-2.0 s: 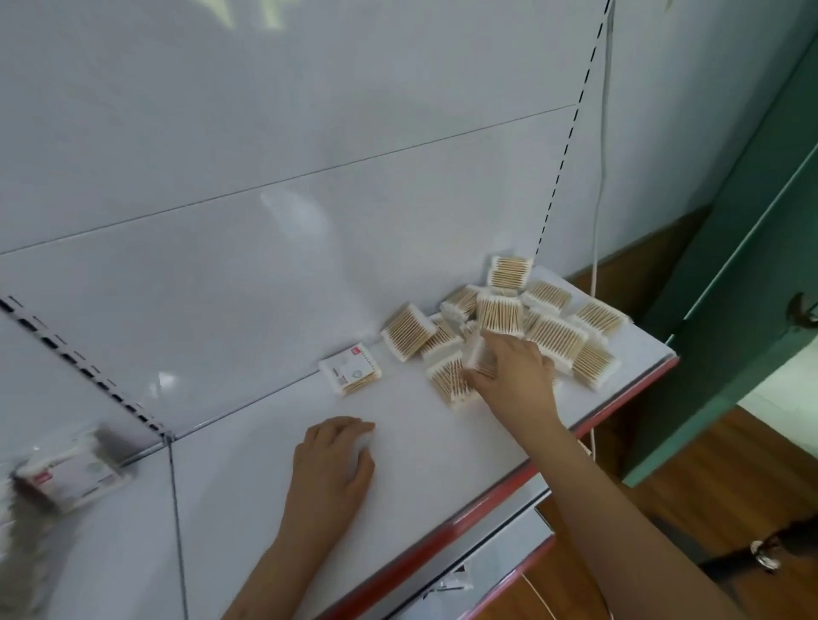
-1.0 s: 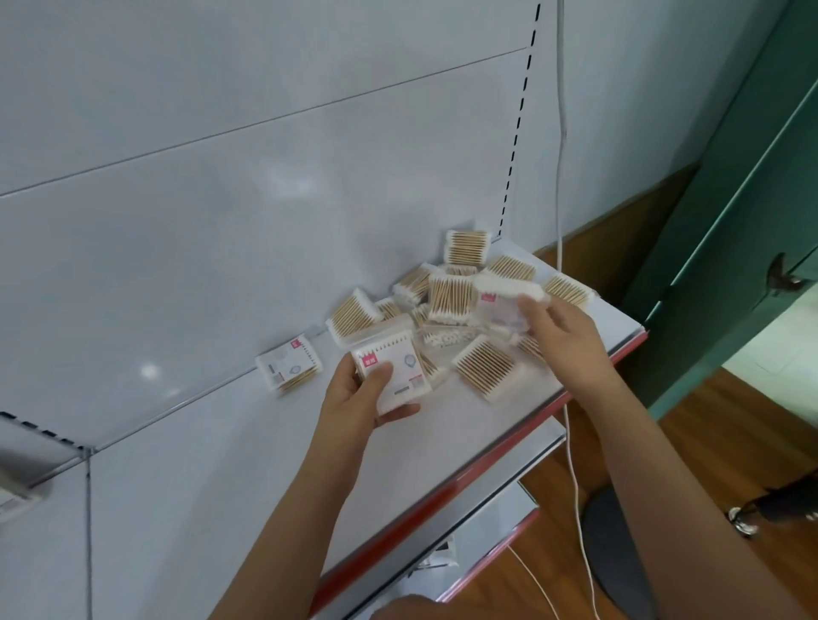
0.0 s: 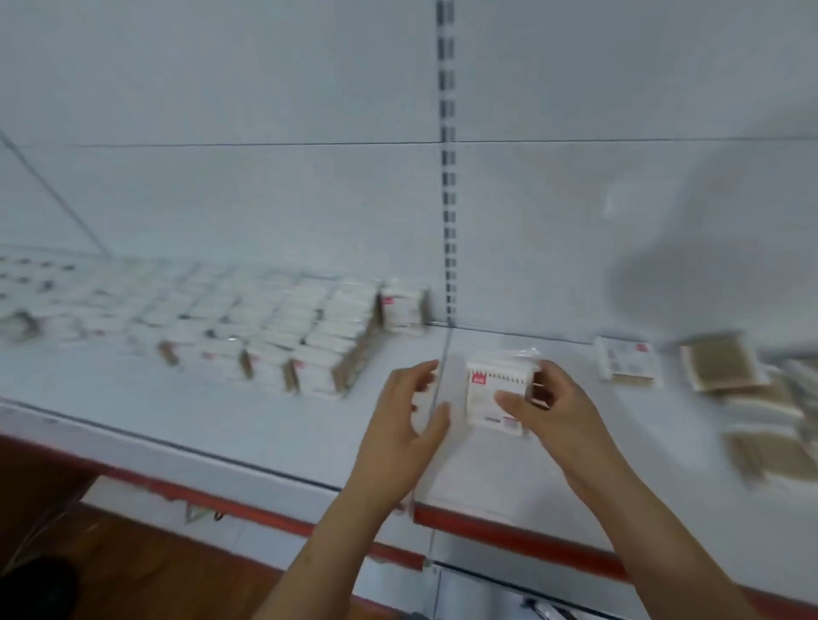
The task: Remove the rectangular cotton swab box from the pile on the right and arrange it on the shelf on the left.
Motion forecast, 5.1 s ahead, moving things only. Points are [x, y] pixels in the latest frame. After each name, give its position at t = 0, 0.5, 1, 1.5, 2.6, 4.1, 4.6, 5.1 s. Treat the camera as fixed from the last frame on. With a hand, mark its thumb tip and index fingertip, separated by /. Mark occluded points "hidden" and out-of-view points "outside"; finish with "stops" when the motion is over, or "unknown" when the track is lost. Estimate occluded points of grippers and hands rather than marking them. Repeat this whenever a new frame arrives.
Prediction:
cotton swab pack: [502, 381] [397, 321] hidden hidden hidden hidden hidden hidden
cotton swab pack: [496, 398] [395, 333] [387, 331] [387, 331] [387, 331] [387, 331] [387, 331] hidden
cotton swab pack: [749, 455] [749, 455] [749, 455] [749, 455] [716, 459] [703, 423] [511, 388] [410, 351]
cotton swab pack: outside outside outside outside outside [797, 459] [518, 406] [386, 365]
left hand: [445, 403]/[437, 363] [337, 386]/[334, 342] [402, 370]/[405, 335] [605, 452]/[627, 423] [809, 458]/[790, 442] [773, 457]/[764, 419] [483, 415]/[480, 378] [326, 382]/[324, 348]
right hand: [497, 398]/[504, 371] [393, 336]/[414, 324] [433, 317]/[465, 305] [738, 459]/[811, 462] outside [802, 450]/[793, 415] [514, 425]/[520, 396] [381, 382]/[400, 363]

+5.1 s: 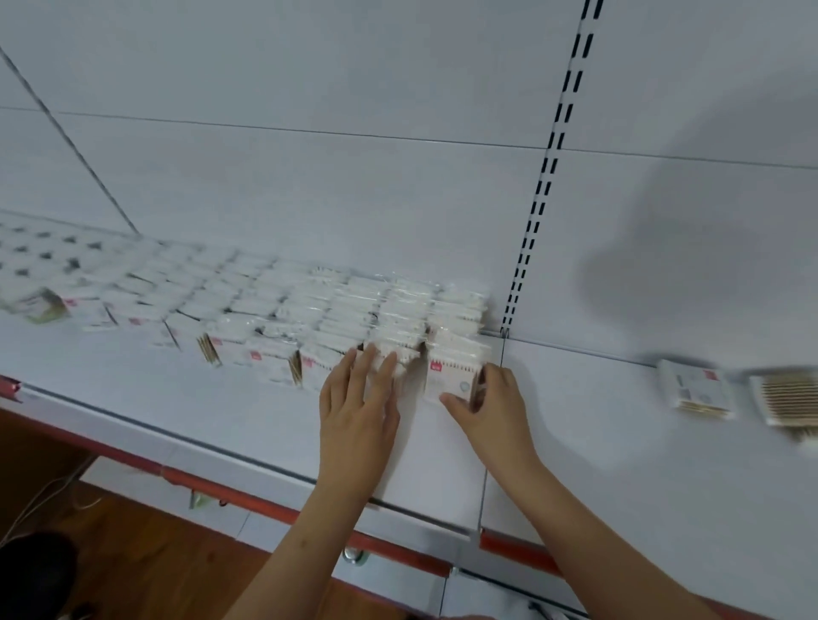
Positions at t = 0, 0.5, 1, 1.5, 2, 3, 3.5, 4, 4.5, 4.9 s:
cotton swab pack: [451, 378] [438, 370] [435, 370] [435, 370] [435, 370] [435, 370] [435, 370] hidden hidden hidden
cotton swab pack: [697, 389] [697, 389] [697, 389] [680, 385] [688, 406] [725, 432] [673, 409] [443, 378] [435, 375] hidden
cotton swab pack: [787, 399] [787, 399] [787, 399] [787, 399] [789, 399] [699, 425] [663, 427] [435, 394] [426, 396] [415, 395]
left hand: [385, 392]/[387, 356] [383, 400]/[387, 356] [583, 462]/[603, 428] [650, 409]/[652, 393] [690, 392]/[664, 375] [736, 435]/[722, 416] [606, 438]/[598, 404] [395, 386]/[378, 345] [413, 408]/[380, 355] [556, 431]/[558, 394]
right hand: [444, 395]/[464, 376] [439, 381]/[464, 367] [655, 402]/[706, 372] [672, 415]/[715, 366] [805, 398]/outside [786, 446]/[794, 400] [666, 446]/[681, 413] [435, 408]/[458, 369] [441, 412]/[456, 381] [592, 362]/[601, 333]

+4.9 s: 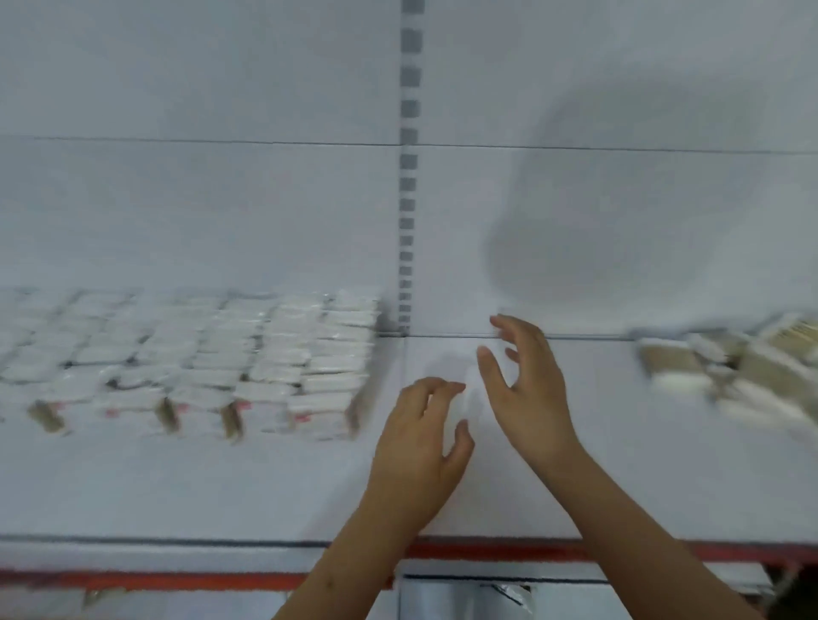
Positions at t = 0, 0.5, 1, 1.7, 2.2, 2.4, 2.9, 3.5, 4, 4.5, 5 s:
cotton swab pack: hidden hidden outside [800, 440] [801, 431] [783, 430] [776, 424] [668, 400] [459, 370] [420, 317] [410, 313]
cotton swab pack: outside outside outside outside [815, 429] [789, 427] [779, 420] [663, 415] [452, 389] [414, 331] [405, 335]
left hand: [461, 422]/[460, 384] [736, 491]/[735, 457] outside [811, 442]/[799, 432] outside/[791, 417] [790, 427]/[777, 411] [785, 424]/[768, 404] [663, 414]/[636, 390] [356, 431]/[331, 397] [360, 425]/[343, 382] [413, 409]/[392, 368]
right hand: [483, 348]/[488, 318] outside outside outside outside outside outside [676, 416]/[663, 388] [452, 398]/[465, 372] [420, 335]/[437, 341] [447, 336]/[466, 306]

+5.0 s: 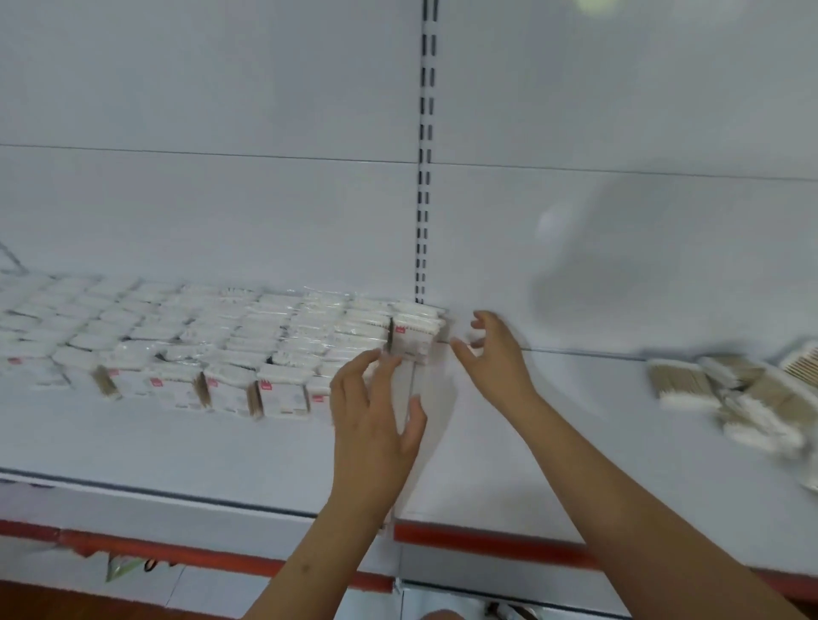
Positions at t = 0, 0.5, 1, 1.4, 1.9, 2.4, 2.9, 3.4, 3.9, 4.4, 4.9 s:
cotton swab pack: [681, 382] [672, 383] [672, 394] [696, 413] [682, 410] [678, 393] [569, 388] [424, 341] [410, 344] hidden hidden
cotton swab pack: outside outside outside outside [783, 429] [696, 403] [571, 403] [418, 358] [405, 362] stops
left hand: [412, 399]/[395, 359] [587, 446]/[592, 421] [661, 428]/[670, 366] [705, 411]/[697, 403] [697, 410]/[683, 393] [702, 408]/[680, 381] [572, 414]/[562, 382] [375, 390]/[349, 360] [371, 401]/[346, 360] [600, 440]/[602, 412] [700, 440]/[723, 417]
right hand: [451, 339]/[472, 314] [675, 416]/[699, 398] [707, 406]/[700, 396] [808, 482]/outside outside/[804, 414] [725, 400]/[709, 399] [578, 413]/[581, 375] [416, 358]/[441, 336] [411, 362]/[424, 349] [647, 352]/[664, 326] [763, 420]/[795, 392]

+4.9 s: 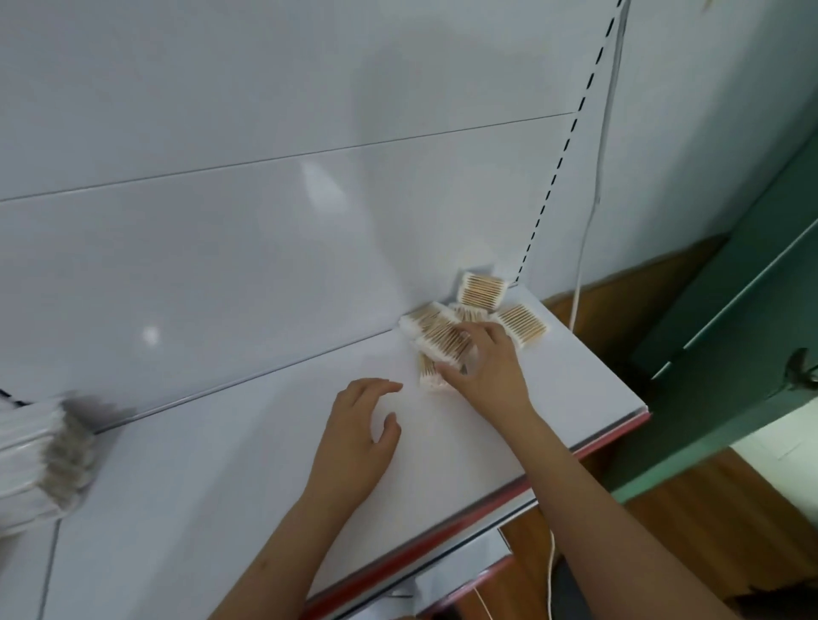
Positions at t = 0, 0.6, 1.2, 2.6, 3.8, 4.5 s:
cotton swab pack: [445, 339] [363, 370] [371, 386] [15, 512] hidden hidden
cotton swab pack: [435, 371] [447, 362] [398, 388] outside hidden hidden
cotton swab pack: [423, 320] [423, 320] [423, 320] hidden [422, 324] [443, 361]
left hand: [389, 417]/[400, 386] [373, 384]/[369, 374] [365, 371]/[383, 381] outside [376, 446]/[378, 421] [443, 356]/[434, 354]
right hand: [440, 365]/[458, 327] [443, 395]/[447, 356] [417, 355]/[420, 379] [1, 565]/[29, 534] [447, 357]/[437, 324] [500, 341]/[513, 303]

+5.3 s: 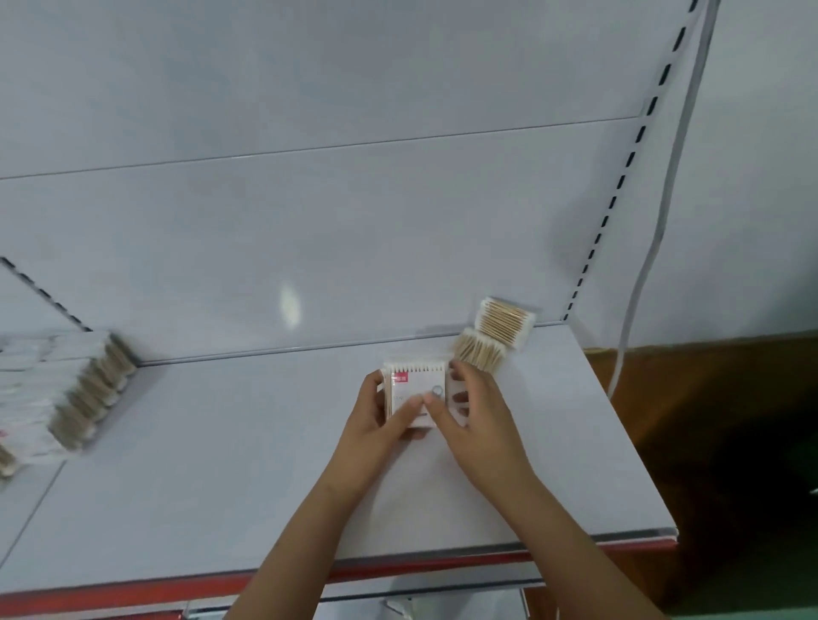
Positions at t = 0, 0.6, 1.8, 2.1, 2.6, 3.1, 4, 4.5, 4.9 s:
cotton swab pack: [409, 390] [218, 428] outside hidden hidden hidden hidden hidden hidden
cotton swab pack: [418, 392] [228, 449] outside stops
cotton swab pack: [478, 352] [478, 352] [478, 352] [478, 352] [473, 353] [453, 354] [395, 335] [312, 372] [175, 333]
cotton swab pack: [504, 322] [504, 322] [504, 322] [504, 322] [504, 322] [504, 322] [404, 351] [315, 393] [175, 354]
left hand: [419, 397]/[408, 372] [140, 486]/[118, 451] outside [155, 446]/[168, 412] [406, 415]/[416, 379] [452, 362]/[453, 349] [398, 347]/[410, 335] [292, 405]/[289, 365] [150, 458]/[152, 417]
right hand: [430, 392]/[444, 363] [224, 453]/[235, 413] outside/[44, 418] [105, 353]/[147, 328] [459, 380]/[480, 341] [483, 330]/[478, 328] [410, 387]/[406, 343] [295, 399]/[308, 371] [144, 366]/[167, 345]

